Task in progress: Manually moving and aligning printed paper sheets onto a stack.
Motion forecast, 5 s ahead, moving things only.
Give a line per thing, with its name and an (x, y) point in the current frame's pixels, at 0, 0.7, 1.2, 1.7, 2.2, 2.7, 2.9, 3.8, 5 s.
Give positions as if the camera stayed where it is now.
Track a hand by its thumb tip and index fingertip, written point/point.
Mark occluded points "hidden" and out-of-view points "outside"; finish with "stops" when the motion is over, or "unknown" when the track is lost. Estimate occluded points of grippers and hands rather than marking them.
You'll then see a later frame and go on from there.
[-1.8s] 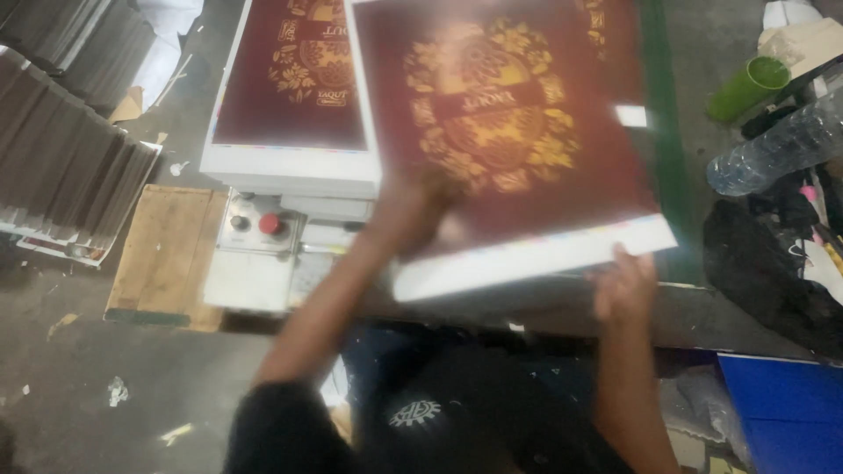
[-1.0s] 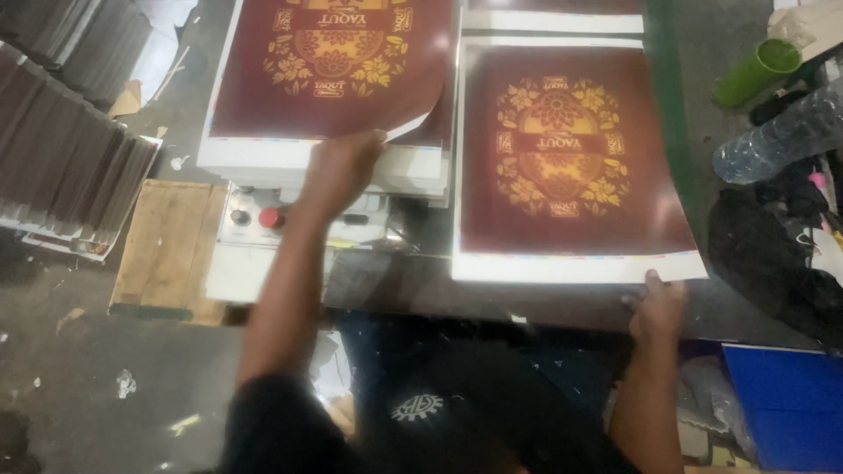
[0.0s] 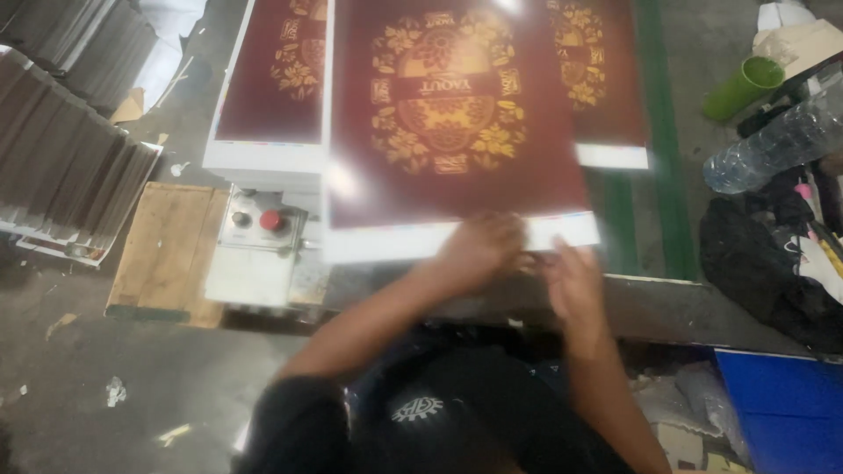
maroon and gold printed sheet: (448, 99) (568, 166) (556, 155) (553, 109) (599, 44) (599, 44) hidden hidden hidden
maroon and gold printed sheet: (279, 59) (279, 59) (342, 50) (340, 49) (401, 87) (508, 134) (568, 153) (554, 119) (556, 28)
maroon and gold printed sheet: hidden hidden hidden hidden (338, 41) (338, 41) (338, 41) (342, 60) (580, 150)
left hand: (523, 259)/(516, 239) (400, 180)/(391, 146) (382, 141)/(384, 139) (384, 144)/(386, 144) (484, 221)/(483, 215) (428, 182)/(426, 178) (394, 186)/(388, 139) (380, 140)/(379, 140) (393, 185)/(389, 135)
right hand: (560, 240)/(551, 230) (684, 308)/(690, 293) (648, 272)/(654, 263) (637, 207)/(641, 200) (542, 234)/(531, 224) (615, 273)/(613, 257) (669, 293)/(674, 273) (633, 220)/(631, 219) (682, 301)/(681, 288)

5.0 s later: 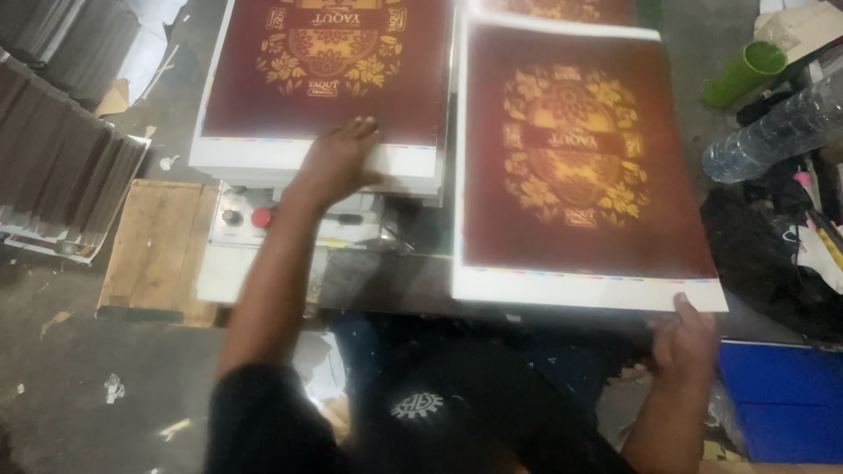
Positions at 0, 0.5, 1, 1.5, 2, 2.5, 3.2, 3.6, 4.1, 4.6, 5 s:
maroon and gold printed sheet: (577, 151) (559, 178) (601, 53) (601, 53) (601, 53) (601, 53) hidden hidden hidden hidden hidden
maroon and gold printed sheet: (332, 42) (333, 44) (324, 38) (424, 109) (529, 144) (573, 186) (548, 121) (548, 121) (548, 121) hidden hidden
maroon and gold printed sheet: hidden hidden hidden (250, 60) (250, 60) (332, 44) (324, 39) (415, 103) (513, 141) (587, 184) (574, 168)
left hand: (385, 181)/(380, 129) (377, 164)/(372, 151) (350, 125)/(357, 126) (522, 260)/(521, 242) (403, 168)/(396, 155) (386, 172)/(380, 142) (362, 131)/(364, 139) (517, 269)/(519, 251) (410, 180)/(408, 169) (399, 179)/(376, 130) (399, 172)/(378, 140)
right hand: (679, 294)/(678, 280) (659, 297)/(657, 291) (637, 230)/(634, 227) (543, 250)/(531, 243) (655, 281)/(654, 270) (681, 310)/(683, 300) (631, 247)/(627, 241) (552, 259)/(534, 248) (631, 274)/(638, 257) (671, 318)/(679, 303) (636, 290)/(646, 276)

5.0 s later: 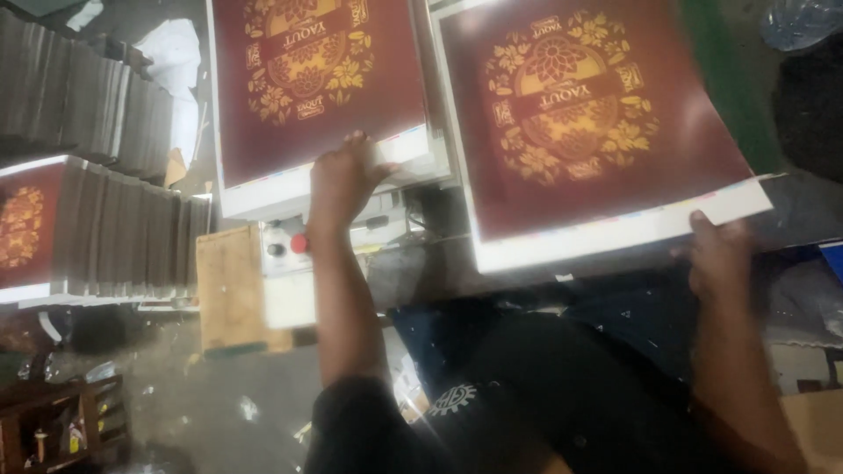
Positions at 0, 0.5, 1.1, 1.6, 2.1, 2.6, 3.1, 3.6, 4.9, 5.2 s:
maroon and gold printed sheet: (574, 105) (544, 11) (544, 11) (544, 11) hidden hidden hidden hidden hidden hidden
maroon and gold printed sheet: (314, 55) (312, 53) (291, 63) (328, 119) (510, 67) (561, 69) outside outside hidden hidden
maroon and gold printed sheet: hidden hidden hidden (301, 56) (301, 56) (301, 56) (288, 55) (321, 99) (536, 81) (528, 30)
maroon and gold printed sheet: hidden hidden hidden hidden hidden hidden hidden (191, 121) (191, 121) (278, 67)
left hand: (396, 169)/(367, 144) (353, 132)/(355, 138) (323, 127)/(325, 130) (474, 266)/(467, 240) (428, 229)/(425, 206) (409, 177)/(382, 152) (380, 175)/(376, 159) (441, 190)/(439, 193) (385, 170)/(365, 161) (370, 162)/(363, 159)
right hand: (698, 214)/(709, 194) (662, 182)/(673, 167) (552, 228)/(541, 206) (513, 218)/(507, 210) (689, 197)/(700, 173) (722, 179)/(730, 158) (658, 63)/(662, 54) (520, 189)/(527, 158) (631, 163)/(633, 159) (606, 96)/(606, 96)

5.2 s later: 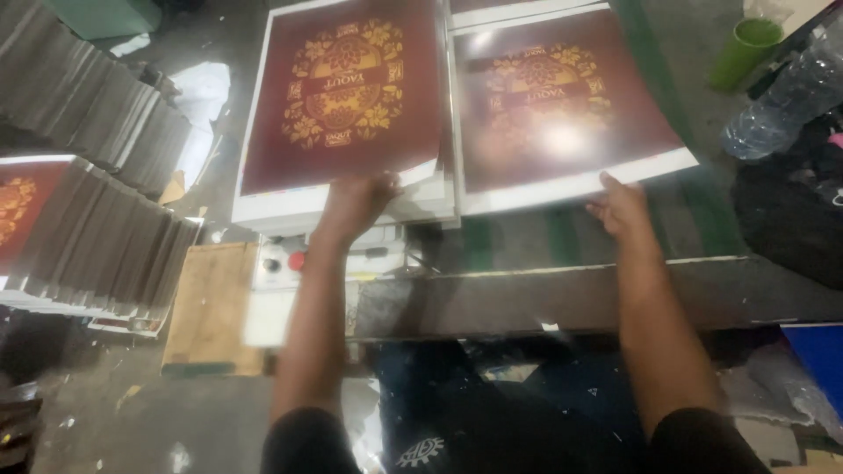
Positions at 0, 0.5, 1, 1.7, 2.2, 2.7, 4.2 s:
maroon and gold printed sheet: (553, 103) (588, 35) (588, 35) (588, 35) hidden hidden hidden
maroon and gold printed sheet: (345, 92) (398, 112) (500, 126) (557, 145) (547, 77) (547, 77) hidden
maroon and gold printed sheet: hidden (336, 87) (336, 87) (336, 87) (337, 86) (407, 122) (556, 129)
maroon and gold printed sheet: hidden hidden hidden hidden hidden (270, 119) (340, 94)
left hand: (398, 191)/(392, 188) (464, 204)/(463, 202) (488, 226)/(492, 208) (397, 196)/(386, 181) (364, 168)/(368, 171) (510, 238)/(499, 225) (381, 181)/(381, 185)
right hand: (604, 175)/(603, 176) (508, 248)/(505, 223) (566, 256)/(562, 251) (627, 256)/(629, 253) (600, 195)/(601, 193) (494, 264)/(500, 240) (603, 210)/(602, 211)

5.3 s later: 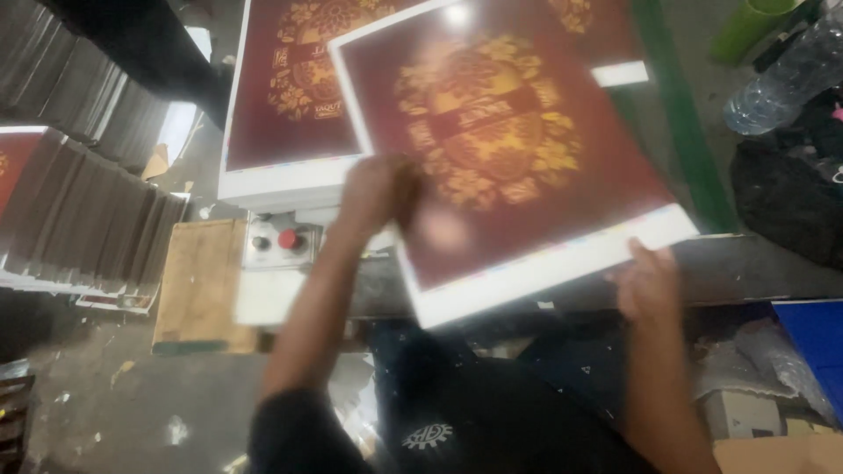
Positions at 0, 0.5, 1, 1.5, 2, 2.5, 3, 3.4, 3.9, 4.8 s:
maroon and gold printed sheet: (490, 132) (567, 146) (543, 125) (528, 47) (528, 47) (528, 47) hidden hidden hidden hidden
maroon and gold printed sheet: (300, 66) (300, 66) (322, 72) (340, 90) (448, 118) (576, 152) (558, 132) (553, 92) (560, 47) hidden
maroon and gold printed sheet: hidden hidden hidden (230, 113) (230, 113) (230, 113) (325, 71) (329, 68) (395, 113) (565, 152)
maroon and gold printed sheet: hidden hidden hidden hidden hidden hidden hidden hidden (251, 91) (327, 71)
left hand: (415, 182)/(412, 186) (383, 177)/(364, 150) (364, 149)/(365, 154) (420, 202)/(417, 202) (467, 216)/(468, 209) (388, 179)/(375, 145) (361, 148)/(366, 149) (382, 157)/(385, 158) (506, 250)/(500, 240) (388, 173)/(373, 150)
right hand: (632, 241)/(628, 229) (694, 280)/(702, 257) (659, 216)/(665, 205) (595, 195)/(601, 184) (590, 229)/(586, 221) (694, 273)/(699, 255) (661, 230)/(667, 219) (645, 176)/(644, 176) (544, 234)/(529, 228) (708, 281)/(711, 266)

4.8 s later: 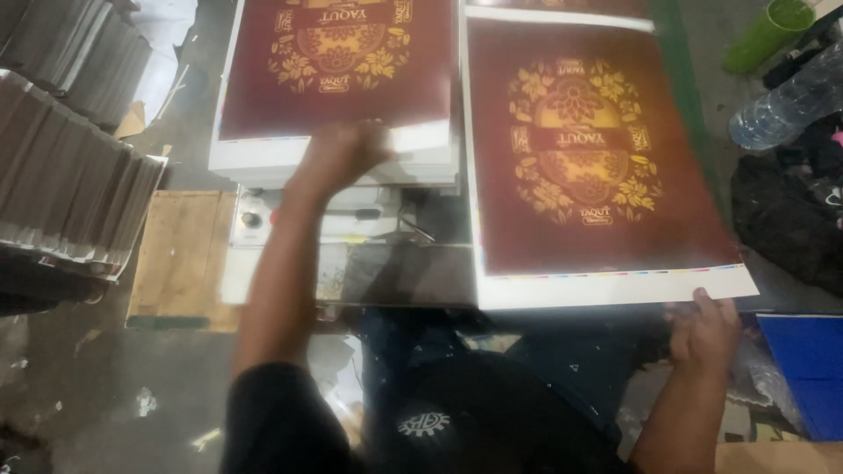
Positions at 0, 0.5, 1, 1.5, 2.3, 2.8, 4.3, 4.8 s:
maroon and gold printed sheet: (585, 151) (570, 129) (596, 64) (596, 64) (596, 64) hidden hidden hidden
maroon and gold printed sheet: (340, 39) (354, 56) (399, 100) (489, 131) (584, 164) (570, 114) outside outside
maroon and gold printed sheet: hidden hidden (241, 72) (241, 72) (343, 36) (358, 63) (581, 158) (567, 157)
left hand: (393, 156)/(379, 130) (404, 151)/(396, 159) (494, 245)/(490, 240) (427, 169)/(419, 167) (362, 116)/(368, 120) (399, 170)/(398, 171) (412, 175)/(379, 132) (385, 152)/(386, 147)
right hand: (698, 289)/(702, 275) (666, 236)/(668, 224) (564, 240)/(557, 227) (647, 258)/(646, 249) (697, 296)/(703, 280) (669, 228)/(670, 218) (695, 309)/(705, 282) (663, 284)/(669, 273)

